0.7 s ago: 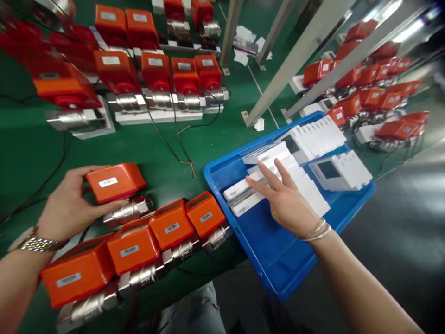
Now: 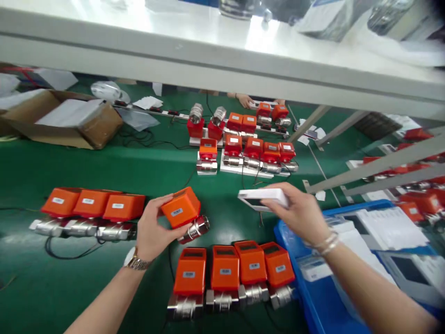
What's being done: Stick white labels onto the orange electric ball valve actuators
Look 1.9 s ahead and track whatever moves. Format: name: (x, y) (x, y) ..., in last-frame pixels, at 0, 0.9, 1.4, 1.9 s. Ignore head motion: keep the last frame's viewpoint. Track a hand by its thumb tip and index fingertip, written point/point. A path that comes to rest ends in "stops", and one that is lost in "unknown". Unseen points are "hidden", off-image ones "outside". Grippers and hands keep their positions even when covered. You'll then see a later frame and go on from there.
orange ball valve actuator: (184, 213) (160, 139) (187, 146) (215, 156)
white rectangular control panel: (263, 198) (179, 149) hidden hidden
left hand: (188, 221)/(173, 198) (168, 151)/(160, 127) (190, 150)/(185, 133) (226, 231)/(216, 202)
right hand: (263, 200)/(264, 191) (193, 190)/(194, 181) (249, 250)/(250, 238) (291, 333)/(288, 321)

